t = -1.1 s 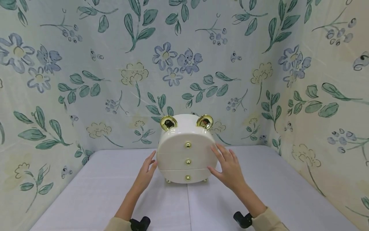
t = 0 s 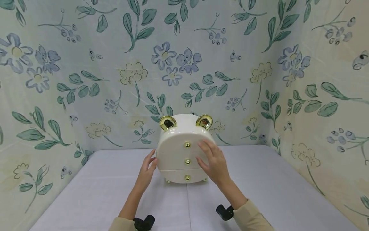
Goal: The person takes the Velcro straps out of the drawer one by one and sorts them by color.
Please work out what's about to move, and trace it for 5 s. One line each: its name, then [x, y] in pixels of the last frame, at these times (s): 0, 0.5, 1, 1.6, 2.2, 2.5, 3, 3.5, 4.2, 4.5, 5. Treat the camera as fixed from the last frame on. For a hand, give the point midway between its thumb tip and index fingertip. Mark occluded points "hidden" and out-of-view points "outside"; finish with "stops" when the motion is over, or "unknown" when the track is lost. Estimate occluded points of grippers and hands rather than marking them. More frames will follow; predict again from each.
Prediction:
cream arched top drawer with gold knob: [187, 144] [187, 144] [187, 144] [187, 144] [185, 144] [185, 144] [185, 144] [185, 147] [185, 150] [186, 152] [187, 156]
right hand: [200, 150] [196, 150] [190, 149] [188, 148] [187, 146] [188, 145] [188, 146] [187, 148] [187, 152] [187, 155] [189, 160]

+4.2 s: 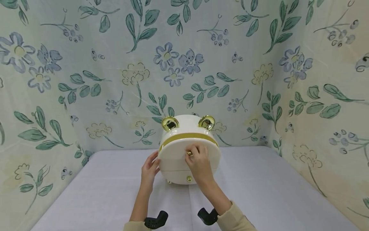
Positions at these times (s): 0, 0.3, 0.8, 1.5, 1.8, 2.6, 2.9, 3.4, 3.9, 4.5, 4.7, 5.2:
cream arched top drawer with gold knob: [188, 151] [189, 153] [190, 157] [190, 163] stops
right hand: [190, 153] [190, 156] [192, 161] [191, 169] [192, 170] [193, 169] [199, 164] [202, 159] [205, 149] [199, 144] [197, 145] [192, 152]

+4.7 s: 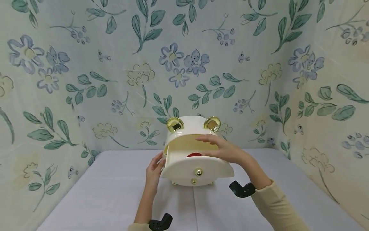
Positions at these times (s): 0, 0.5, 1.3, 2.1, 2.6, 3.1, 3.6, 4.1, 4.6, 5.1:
red rolled Velcro strap: [195, 155] [195, 155] [191, 154] [191, 153] [195, 152] [200, 151] [207, 150] [215, 149] [224, 150] [238, 150]
right hand: [202, 147] [197, 154] [197, 160] [195, 161] [198, 155] [204, 154] [209, 155] [217, 154] [228, 152] [242, 153]

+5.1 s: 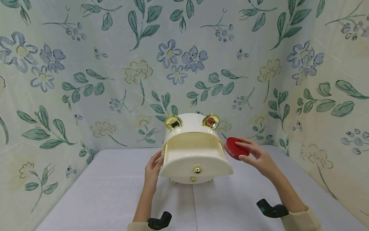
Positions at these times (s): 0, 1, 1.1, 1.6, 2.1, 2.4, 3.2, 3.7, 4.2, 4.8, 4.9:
red rolled Velcro strap: [236, 148] [254, 156] [255, 157] [259, 162] [261, 170] [261, 172] [261, 174] stops
right hand: [241, 151] [259, 160] [260, 161] [264, 167] [267, 174] [267, 175] [266, 178] [270, 168] [266, 153] [249, 155] [245, 156]

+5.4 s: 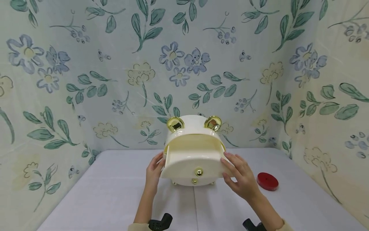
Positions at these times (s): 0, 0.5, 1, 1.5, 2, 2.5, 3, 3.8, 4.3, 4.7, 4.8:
cream arched top drawer with gold knob: [197, 166] [197, 166] [197, 160] [196, 151] [196, 147] stops
right hand: [226, 169] [215, 170] [215, 163] [211, 153] [210, 150] [207, 149] [205, 150] [196, 168] stops

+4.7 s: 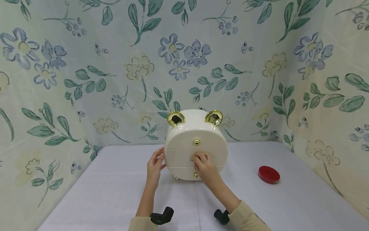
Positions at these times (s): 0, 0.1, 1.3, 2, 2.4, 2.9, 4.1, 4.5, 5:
cream rectangular middle drawer with gold knob: [195, 158] [195, 158] [193, 165] [195, 169] [197, 172] [196, 177] stops
right hand: [198, 162] [197, 162] [198, 171] [200, 178] [200, 182] [202, 188] [198, 194] [201, 190] [201, 190]

